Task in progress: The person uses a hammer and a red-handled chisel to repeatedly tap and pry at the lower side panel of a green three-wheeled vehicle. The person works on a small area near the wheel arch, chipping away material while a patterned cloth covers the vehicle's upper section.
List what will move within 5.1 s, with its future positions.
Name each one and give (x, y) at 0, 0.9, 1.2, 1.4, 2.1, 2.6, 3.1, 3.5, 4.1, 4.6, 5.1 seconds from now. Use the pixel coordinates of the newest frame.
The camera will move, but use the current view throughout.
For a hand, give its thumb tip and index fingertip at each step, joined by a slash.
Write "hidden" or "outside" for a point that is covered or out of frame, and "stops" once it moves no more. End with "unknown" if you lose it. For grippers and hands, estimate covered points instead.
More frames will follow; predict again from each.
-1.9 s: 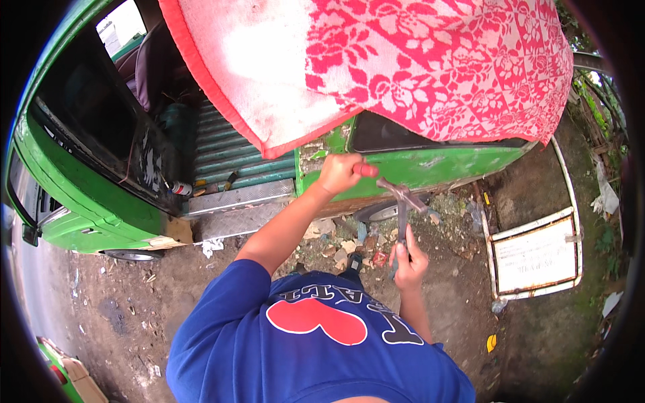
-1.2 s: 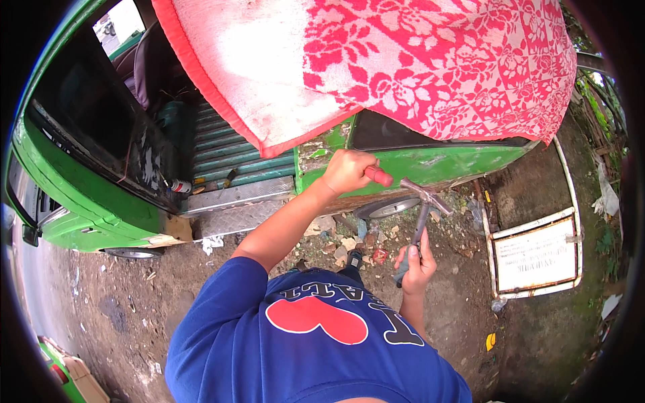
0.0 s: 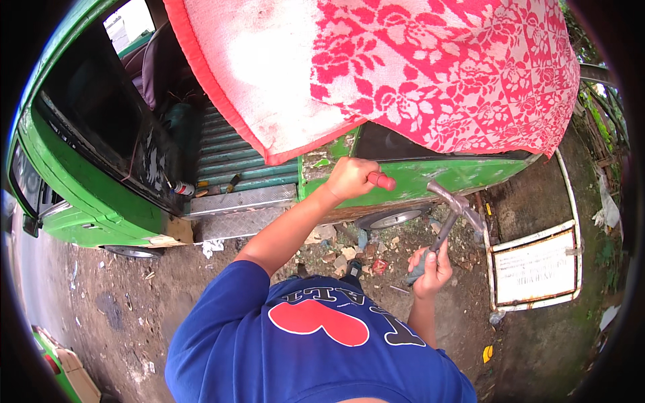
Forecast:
red-handled chisel: (372, 177) (376, 176) (373, 181) (371, 177) (353, 198) (326, 216) (288, 213) (291, 250) (316, 263) (361, 217) (387, 200)
metal hammer with gray grip: (443, 232) (432, 228) (444, 237) (421, 228) (420, 233) (386, 248) (367, 241) (371, 260) (376, 273) (389, 261) (393, 264)
left hand: (379, 178)/(376, 177) (376, 178)/(377, 176) (377, 181)/(375, 179) (375, 179)/(374, 176) (362, 195)/(349, 196) (340, 210)/(326, 210) (301, 207)/(303, 197) (304, 245)/(304, 241) (327, 257)/(329, 251) (360, 223)/(361, 214) (388, 205)/(384, 199)
right hand: (422, 249)/(431, 226) (422, 250)/(433, 229) (423, 259)/(439, 236) (414, 253)/(428, 230) (410, 256)/(420, 234) (380, 266)/(379, 254) (362, 262)/(361, 253) (365, 272)/(367, 266) (372, 281)/(372, 283) (383, 265)/(383, 269) (386, 265)/(386, 266)

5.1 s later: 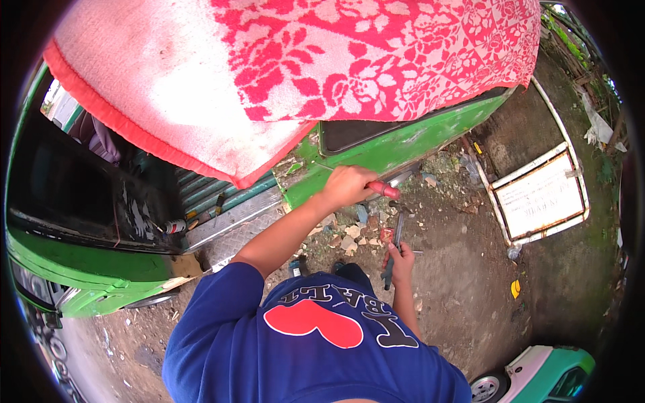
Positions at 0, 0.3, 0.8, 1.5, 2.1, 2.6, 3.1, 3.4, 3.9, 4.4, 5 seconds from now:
red-handled chisel: (371, 184) (375, 171) (372, 159) (366, 159) (371, 174) (348, 185) (328, 209) (315, 212) (299, 211) (295, 216) (303, 209)
metal hammer with gray grip: (396, 242) (402, 231) (421, 197) (420, 190) (423, 191) (409, 192) (395, 205) (390, 224) (386, 239) (384, 238) (380, 239)
left hand: (374, 189)/(368, 184) (377, 175)/(371, 172) (372, 162)/(367, 157) (369, 158)/(362, 158) (377, 170)/(371, 169) (360, 184)/(346, 188) (343, 198)/(324, 204) (331, 202)/(313, 207) (316, 206)/(303, 204) (316, 209)/(295, 209) (319, 195)/(300, 200)
right hand: (390, 244)/(390, 245) (395, 237)/(395, 238) (421, 202)/(409, 202) (426, 193)/(411, 195) (425, 199)/(414, 197) (410, 207)/(405, 192) (390, 221)/(389, 214) (379, 239)/(381, 233) (376, 255)/(379, 250) (375, 254)/(376, 249) (375, 254)/(373, 251)

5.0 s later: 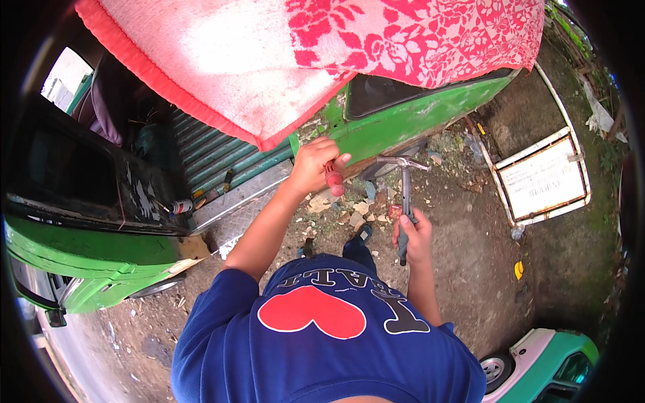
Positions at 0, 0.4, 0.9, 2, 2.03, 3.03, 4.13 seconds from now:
red-handled chisel: (331, 170) (336, 159) (340, 183) (341, 171) (341, 173) (339, 159) (339, 164)
metal hammer with gray grip: (406, 201) (414, 244) (418, 213) (408, 236) (395, 226) (421, 238) (416, 223)
left hand: (347, 156)/(328, 161) (350, 141)/(334, 150) (352, 160)/(336, 168) (350, 151)/(334, 162) (350, 152)/(335, 163) (348, 140)/(336, 151) (347, 144)/(335, 157)
right hand: (402, 217)/(399, 214) (398, 238)/(400, 220) (414, 231)/(411, 215) (398, 242)/(403, 222) (396, 242)/(399, 222) (409, 246)/(412, 233) (411, 239)/(414, 223)

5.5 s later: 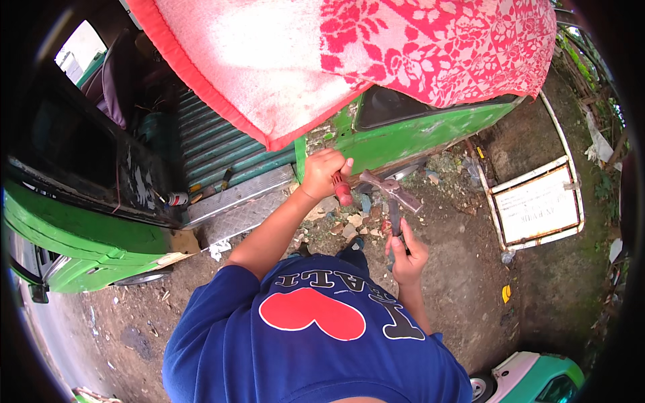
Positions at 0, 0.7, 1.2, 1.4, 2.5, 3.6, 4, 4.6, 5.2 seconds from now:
metal hammer with gray grip: (394, 218) (386, 234) (402, 221) (399, 220) (405, 218) (405, 221) (400, 220) (408, 227) (397, 224)
right hand: (392, 239)/(398, 219) (386, 243)/(388, 228) (398, 239)/(404, 221) (396, 239)/(402, 220) (400, 236)/(408, 216) (403, 241)/(410, 220) (398, 242)/(404, 222) (405, 246)/(414, 226) (395, 245)/(400, 228)

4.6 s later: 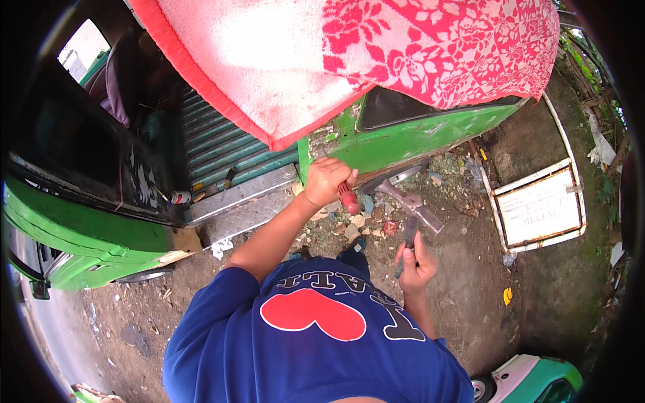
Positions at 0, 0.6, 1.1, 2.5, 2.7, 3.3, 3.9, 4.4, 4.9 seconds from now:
red-handled chisel: (345, 191) (337, 190) (339, 190) (344, 191) (346, 192) (345, 191) (340, 167) (327, 196) (321, 202)
metal hammer with gray grip: (409, 231) (398, 227) (382, 241) (400, 236) (400, 236) (401, 232) (378, 225) (405, 229) (377, 207)
left hand: (353, 174)/(339, 182) (348, 169)/(334, 177) (349, 171)/(337, 180) (353, 173)/(340, 179) (355, 172)/(342, 178) (353, 172)/(341, 179) (353, 160)/(340, 167) (342, 178)/(327, 186) (337, 183)/(324, 190)
right hand: (406, 250)/(415, 229) (396, 249)/(401, 231) (386, 254)/(386, 242) (397, 254)/(403, 237) (397, 253)/(403, 236) (398, 251)/(405, 233) (387, 246)/(389, 229) (397, 247)/(395, 233) (372, 225)/(368, 216)

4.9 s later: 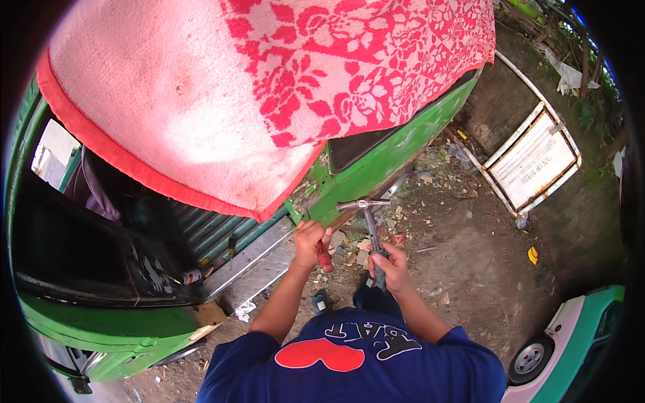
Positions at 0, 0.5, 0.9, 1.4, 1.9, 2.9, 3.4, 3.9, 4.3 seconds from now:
red-handled chisel: (321, 250) (310, 252) (305, 243) (318, 237) (324, 230) (337, 234) (327, 230) (288, 217) (296, 214)
metal hammer with gray grip: (374, 237) (383, 233) (381, 239) (390, 231) (392, 230) (414, 221) (408, 223) (400, 224) (395, 222)
left hand: (329, 228)/(319, 238) (318, 229)/(315, 237) (312, 222)/(312, 234) (325, 211)/(320, 222) (331, 206)/(323, 218) (339, 210)/(331, 223) (330, 204)/(323, 217) (291, 194)/(297, 209) (302, 192)/(303, 207)
right hand: (374, 255)/(368, 248) (386, 256)/(379, 239) (389, 262)/(384, 239) (397, 251)/(391, 235) (398, 251)/(393, 235) (421, 242)/(416, 221) (415, 244)/(411, 224) (410, 245)/(405, 224) (408, 243)/(401, 223)

